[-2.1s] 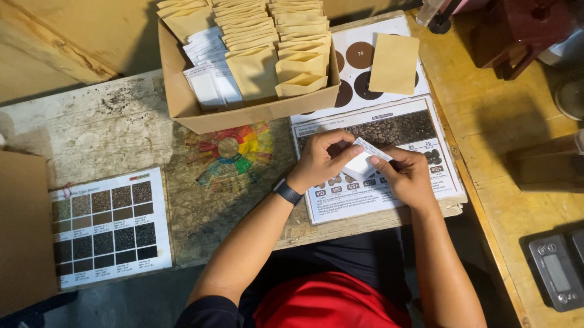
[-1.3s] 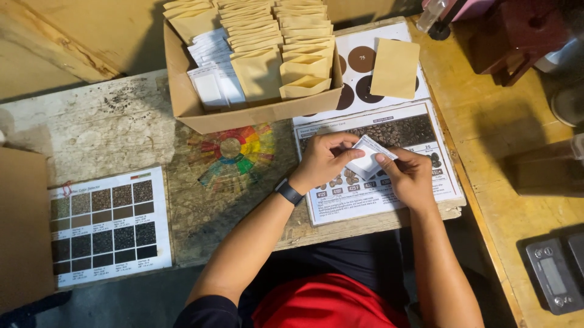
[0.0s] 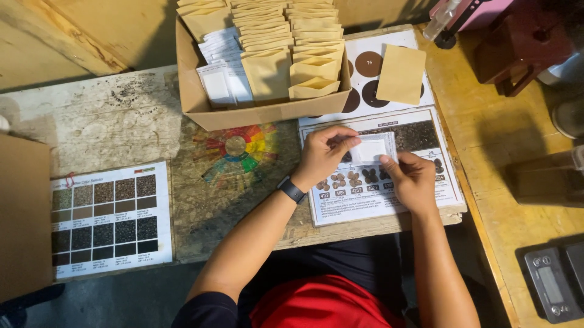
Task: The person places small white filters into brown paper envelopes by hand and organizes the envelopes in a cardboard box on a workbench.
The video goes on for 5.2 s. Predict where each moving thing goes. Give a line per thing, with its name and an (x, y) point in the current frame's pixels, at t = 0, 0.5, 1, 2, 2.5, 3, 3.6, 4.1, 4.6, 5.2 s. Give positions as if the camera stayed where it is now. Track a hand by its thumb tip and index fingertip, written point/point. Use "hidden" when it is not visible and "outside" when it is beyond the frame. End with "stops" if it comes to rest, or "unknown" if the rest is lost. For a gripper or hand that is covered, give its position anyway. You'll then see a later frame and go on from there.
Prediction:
brown paper envelope: (401, 75) (401, 75) (401, 75) (401, 75) (400, 72) (409, 87) (383, 162) (381, 160) (385, 166) (374, 172)
left hand: (361, 138)/(359, 134) (364, 143)/(358, 150) (368, 153)/(360, 153) (354, 136)/(350, 125) (351, 136)/(351, 129) (353, 139)/(353, 131) (366, 166)/(365, 152) (362, 157)/(361, 147) (367, 160)/(364, 152) (352, 144)/(361, 148)
right hand: (379, 157)/(380, 160) (386, 152)/(384, 154) (392, 152)/(390, 153) (403, 136)/(416, 125) (400, 93)/(401, 90) (437, 97)/(438, 97) (414, 169)/(429, 164) (425, 179)/(421, 168) (395, 180)/(400, 167) (369, 180)/(375, 160)

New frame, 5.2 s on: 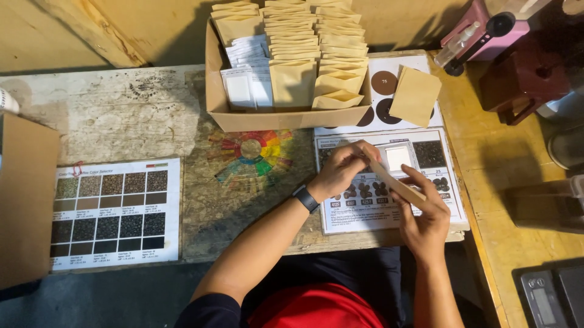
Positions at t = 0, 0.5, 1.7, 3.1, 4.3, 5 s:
small white filter: (399, 158) (399, 158) (399, 158) (399, 158) (397, 155) (390, 172)
brown paper envelope: (396, 183) (398, 181) (362, 171) (364, 170) (345, 156) (342, 152)
left hand: (373, 155)/(382, 160) (366, 149)/(379, 146) (370, 161)/(370, 124) (370, 161)/(374, 126) (353, 143)/(350, 113) (348, 138)/(345, 110)
right hand: (389, 191)/(396, 173) (392, 186)/(392, 172) (358, 184)/(371, 169) (347, 199)/(357, 207) (385, 172)/(392, 154) (380, 187)/(403, 163)

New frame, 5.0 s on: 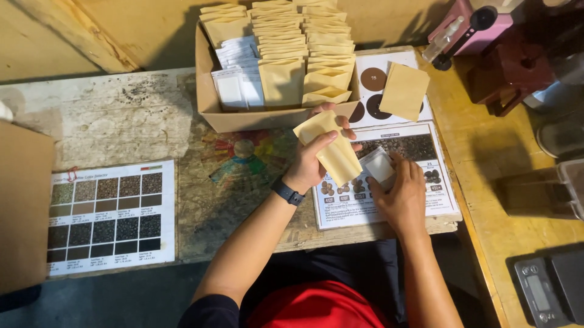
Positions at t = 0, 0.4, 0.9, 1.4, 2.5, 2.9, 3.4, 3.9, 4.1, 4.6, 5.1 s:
small white filter: (379, 166) (378, 162) (360, 210) (377, 218) (366, 195) (366, 196) (376, 191) (377, 187) stops
brown paper envelope: (329, 148) (329, 148) (328, 148) (330, 151) (335, 151) (339, 154) (344, 154) (343, 151) (345, 147) stops
left hand: (335, 134)/(332, 106) (335, 134)/(331, 106) (334, 134)/(333, 109) (336, 137)/(336, 111) (341, 139)/(339, 98) (345, 146)/(344, 101) (353, 149)/(354, 109) (356, 153)/(363, 125) (362, 157)/(369, 134) (364, 162)/(374, 138) (361, 167)/(373, 151)
right hand: (371, 182)/(393, 157) (385, 176)/(384, 162) (353, 257)/(362, 210) (389, 219)/(388, 207) (374, 194)/(371, 186) (363, 193)/(360, 186) (356, 196)/(370, 181) (356, 190)/(369, 176) (354, 187)/(367, 176) (352, 186)/(364, 175) (354, 184)/(359, 177)

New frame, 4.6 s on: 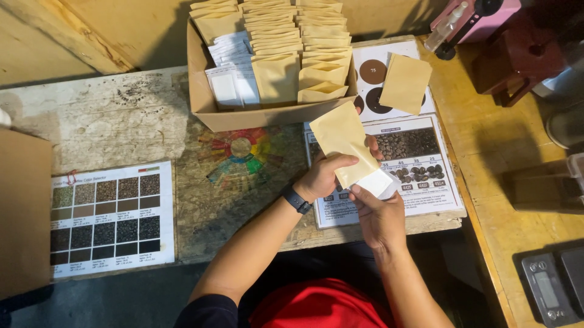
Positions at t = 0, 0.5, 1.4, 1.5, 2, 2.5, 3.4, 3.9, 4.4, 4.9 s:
small white filter: (377, 184) (378, 183) (376, 186) (374, 185) (370, 188) (360, 188) stops
left hand: (363, 160)/(372, 135) (360, 164)/(373, 148) (359, 159)/(371, 126) (360, 160)/(371, 125) (365, 167)/(377, 140) (369, 169)/(386, 155) (359, 171)/(383, 147) (355, 178)/(381, 126) (371, 179)/(396, 142) (354, 168)/(383, 138)
right hand: (351, 184)/(364, 172) (353, 181)/(358, 174) (369, 181)/(368, 180) (367, 180)/(366, 179) (361, 176)/(356, 177) (363, 181)/(359, 177) (359, 183)/(355, 174) (361, 185)/(355, 184) stops

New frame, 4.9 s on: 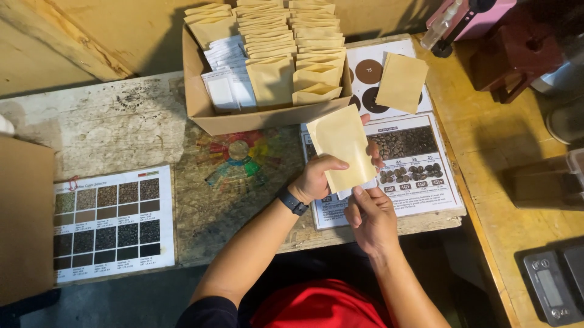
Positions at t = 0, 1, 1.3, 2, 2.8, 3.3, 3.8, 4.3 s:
brown paper envelope: (342, 149) (356, 164) (360, 168) (358, 173) (341, 154) (355, 164) (352, 166) (337, 151)
left hand: (348, 168)/(377, 138) (363, 188)/(389, 138) (365, 193)/(399, 149) (368, 190)/(398, 160) (348, 179)/(375, 128) (360, 189)/(393, 173) (360, 185)/(394, 148) (343, 164)/(373, 127)
right hand: (356, 185)/(350, 182) (354, 185)/(353, 186) (362, 175)/(356, 178) (355, 191)/(357, 185) (360, 186)/(360, 183) (356, 189)/(355, 197) (358, 191)/(359, 189) (357, 194)/(358, 198)

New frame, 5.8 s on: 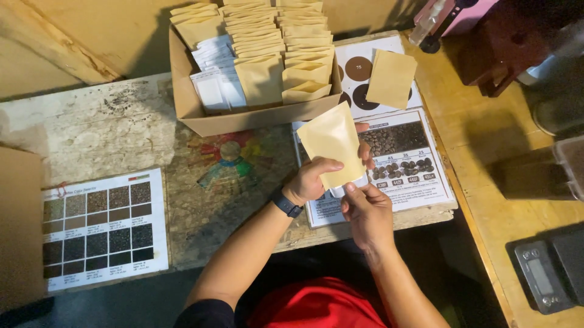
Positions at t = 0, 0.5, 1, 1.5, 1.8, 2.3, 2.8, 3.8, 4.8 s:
brown paper envelope: (332, 146) (328, 137) (342, 144) (348, 153) (344, 157) (348, 164) (350, 167) (360, 167) (371, 157)
left hand: (342, 168)/(370, 141) (348, 178)/(375, 138) (355, 175)/(366, 168) (373, 179)/(388, 175) (362, 179)/(379, 157) (354, 186)/(386, 142) (356, 192)/(390, 149) (355, 161)/(353, 158) (357, 159)/(355, 161)
right hand: (348, 185)/(346, 190) (347, 184)/(347, 186) (353, 181)/(352, 173) (357, 180)/(357, 180) (354, 185)/(353, 179) (353, 184)/(352, 182) (353, 185)/(350, 186) (383, 176)/(377, 177) (379, 154)/(381, 154)

